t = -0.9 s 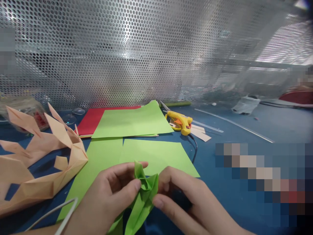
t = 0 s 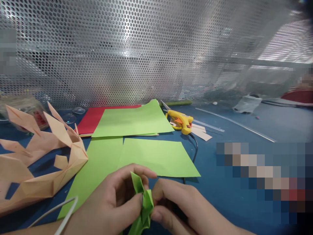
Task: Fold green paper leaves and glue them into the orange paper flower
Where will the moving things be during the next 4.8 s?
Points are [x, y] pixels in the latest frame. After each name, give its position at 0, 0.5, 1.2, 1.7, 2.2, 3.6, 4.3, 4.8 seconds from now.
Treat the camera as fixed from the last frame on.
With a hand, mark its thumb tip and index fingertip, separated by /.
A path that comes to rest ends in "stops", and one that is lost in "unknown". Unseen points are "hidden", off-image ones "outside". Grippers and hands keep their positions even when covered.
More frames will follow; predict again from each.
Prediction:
folded green paper leaf: [144, 204] [147, 206] [149, 209] [151, 207] [150, 208] [147, 205] [145, 196] [144, 202]
left hand: [155, 192]/[154, 180] [154, 201]/[155, 184] [161, 206]/[156, 174] [155, 213]/[151, 170] unknown
right hand: [149, 209]/[158, 222] [148, 208]/[153, 229] [152, 209]/[171, 233] unknown

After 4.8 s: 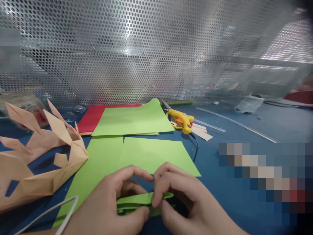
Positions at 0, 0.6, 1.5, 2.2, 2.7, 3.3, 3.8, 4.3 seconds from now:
folded green paper leaf: [144, 201] [143, 202] [141, 203] [138, 202] [139, 213] [143, 201] [146, 201] [151, 201]
left hand: [148, 207]/[154, 184] [149, 208]/[155, 211] [146, 202]/[143, 184] [144, 195]/[141, 166] unknown
right hand: [163, 204]/[156, 212] [145, 198]/[155, 192] [145, 205]/[150, 210] [147, 202]/[155, 212] [155, 203]/[157, 217] [153, 198]/[139, 187] [150, 201]/[155, 212] [155, 194]/[152, 187]

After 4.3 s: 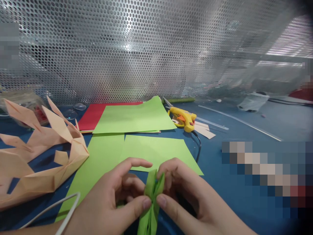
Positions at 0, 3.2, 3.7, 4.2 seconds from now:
folded green paper leaf: [152, 199] [144, 193] [143, 195] [140, 194]
left hand: [153, 198]/[149, 172] [145, 181]/[139, 164] [148, 182]/[139, 162] [142, 178]/[139, 161]

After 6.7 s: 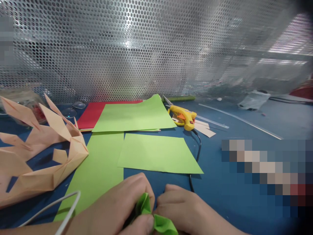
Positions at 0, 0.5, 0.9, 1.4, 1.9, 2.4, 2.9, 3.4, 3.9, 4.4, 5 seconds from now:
folded green paper leaf: [154, 217] [151, 208] [153, 206] [152, 199] [148, 198] [146, 197] [142, 195] [144, 197] [141, 195] [144, 193] [145, 195]
left hand: [152, 209]/[151, 225] [152, 220]/[147, 207] [150, 210]/[146, 213] [152, 207]/[147, 205] [151, 213]/[149, 210] [148, 213]/[144, 213] [151, 207]/[146, 209] [148, 205]/[143, 207] [152, 208]/[145, 209] [152, 199]/[147, 207] [150, 202]/[144, 207]
right hand: [143, 227]/outside [154, 208]/outside [154, 204]/[171, 232] [141, 213]/[149, 207] [151, 202]/[150, 198] [156, 192]/[154, 203] [159, 201]/[147, 204] [156, 195]/[150, 207] [156, 196]/[147, 203] [157, 199]/[152, 197] [157, 201]/[156, 208]

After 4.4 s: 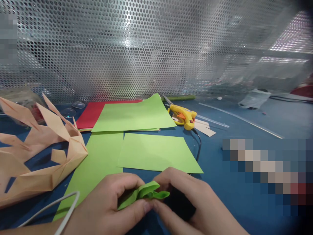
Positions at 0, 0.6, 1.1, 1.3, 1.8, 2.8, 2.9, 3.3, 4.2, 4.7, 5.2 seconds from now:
folded green paper leaf: [144, 193] [144, 195] [146, 200] [146, 200] [149, 203] [151, 203] [151, 204] [150, 198] [152, 201] [152, 184] [150, 198]
left hand: [151, 199]/[147, 208] [149, 202]/[144, 208] [147, 208]/[147, 212] [153, 213]/[146, 220] [161, 224]/[154, 216] [152, 209]/[149, 221] [152, 209]/[147, 221] [161, 208]/[152, 212] [161, 204]/[148, 215] [164, 185]/[150, 190] [163, 193]/[149, 194]
right hand: [157, 199]/[152, 197] [157, 201]/[156, 208] [159, 211]/[146, 191] [162, 204]/[148, 207] [163, 203]/[153, 208] [158, 199]/[152, 199] [159, 198]/[149, 199] [151, 195]/[148, 201] [149, 193]/[152, 209] [154, 195]/[145, 172] [156, 191]/[158, 174]

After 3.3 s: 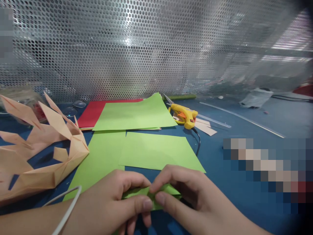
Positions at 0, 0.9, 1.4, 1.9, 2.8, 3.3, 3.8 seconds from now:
folded green paper leaf: [151, 196] [153, 199] [153, 182] [152, 195] [146, 196] [146, 198] [144, 199]
left hand: [162, 206]/[153, 209] [162, 202]/[149, 213] [165, 182]/[151, 188] [164, 190]/[150, 192] [160, 184]/[149, 186] [161, 188]/[152, 184] [163, 187]/[144, 189]
right hand: [151, 193]/[149, 198] [150, 191]/[152, 206] [155, 192]/[146, 170] [157, 189]/[159, 171] [159, 188]/[153, 190] [158, 196]/[157, 201] [159, 192]/[148, 204]

